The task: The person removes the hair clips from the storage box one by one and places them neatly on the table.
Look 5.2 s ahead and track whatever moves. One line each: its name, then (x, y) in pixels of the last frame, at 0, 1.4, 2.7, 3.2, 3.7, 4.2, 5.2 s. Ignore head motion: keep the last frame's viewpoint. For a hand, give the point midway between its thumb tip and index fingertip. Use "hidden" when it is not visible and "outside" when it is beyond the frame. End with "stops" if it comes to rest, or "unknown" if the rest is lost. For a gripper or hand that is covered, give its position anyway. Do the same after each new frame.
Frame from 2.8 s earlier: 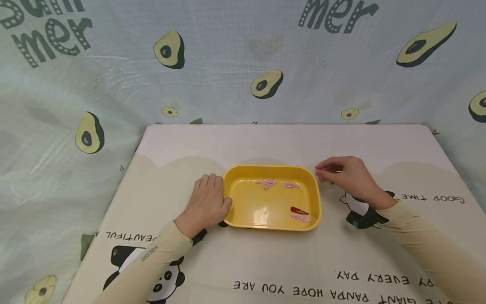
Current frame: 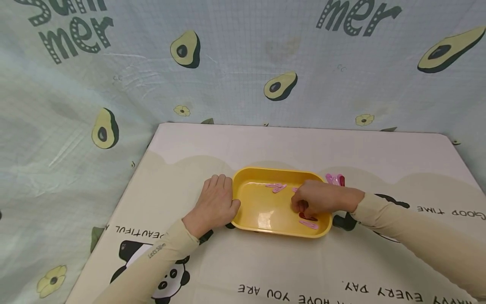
red snap hair clip: (308, 217) (303, 212) (309, 191) (321, 184) (332, 179) (339, 174) (346, 172)
right hand: (298, 215) (291, 211) (301, 189) (315, 182) (326, 175) (335, 171) (344, 168)

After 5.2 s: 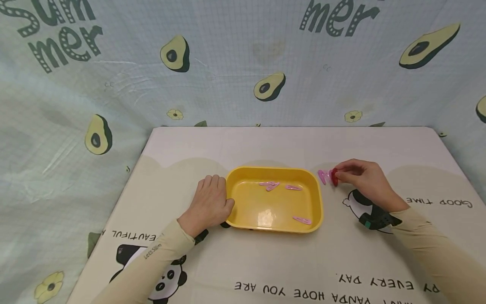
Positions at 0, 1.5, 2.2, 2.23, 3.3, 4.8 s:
right hand: (333, 173) (337, 173) (336, 173) (336, 173) (333, 167) (290, 203)

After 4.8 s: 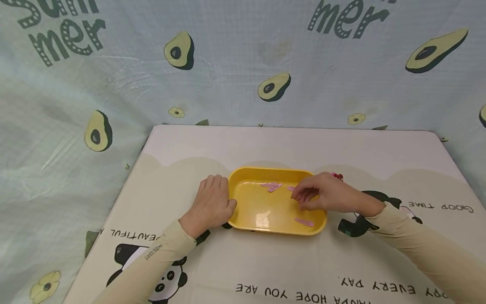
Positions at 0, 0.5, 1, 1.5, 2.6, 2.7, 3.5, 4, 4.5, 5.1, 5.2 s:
pink snap hair clip: (305, 222) (305, 222) (305, 222) (305, 222) (302, 221) (302, 221) (299, 217) (295, 213) (297, 208) (309, 201) (311, 200)
right hand: (294, 205) (290, 211) (289, 215) (290, 217) (295, 222) (295, 221) (291, 217) (287, 211) (289, 206) (303, 199) (305, 198)

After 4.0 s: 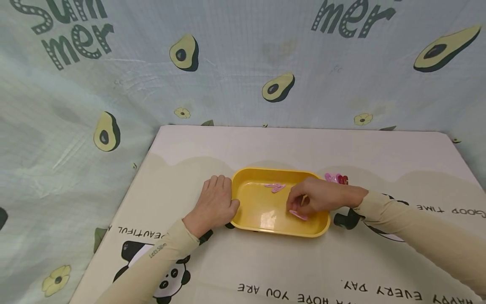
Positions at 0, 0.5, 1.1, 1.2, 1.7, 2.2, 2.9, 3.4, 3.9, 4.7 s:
pink snap hair clip: (298, 215) (300, 209) (313, 203) (315, 203) (326, 199) (335, 193) (351, 184) (355, 183) stops
right hand: (290, 212) (292, 207) (305, 200) (308, 200) (318, 194) (329, 187) (346, 178) (351, 178) stops

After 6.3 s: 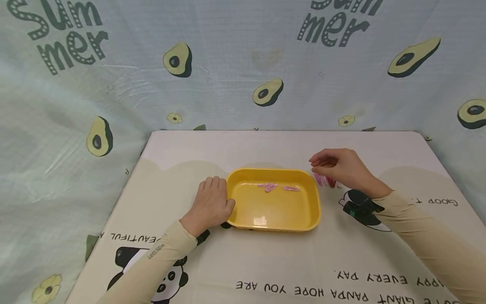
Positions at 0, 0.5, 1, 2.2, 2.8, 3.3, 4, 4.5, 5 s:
pink snap hair clip: (292, 188) (292, 188) (292, 188) (289, 194) (287, 199) (286, 201) (284, 201) stops
right hand: (309, 167) (293, 178) (283, 187) (281, 192) (281, 197) (278, 200) stops

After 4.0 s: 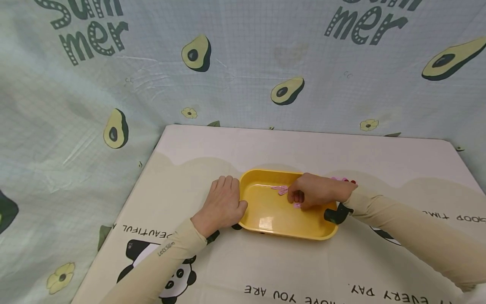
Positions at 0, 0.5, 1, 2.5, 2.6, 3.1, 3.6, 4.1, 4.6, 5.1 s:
pink snap hair clip: (298, 204) (298, 204) (297, 202) (317, 190) (320, 189) (331, 182) (344, 177) (360, 179) (365, 183) (366, 185)
right hand: (294, 205) (294, 206) (292, 204) (313, 193) (315, 192) (327, 184) (342, 177) (354, 175) (360, 178) (362, 180)

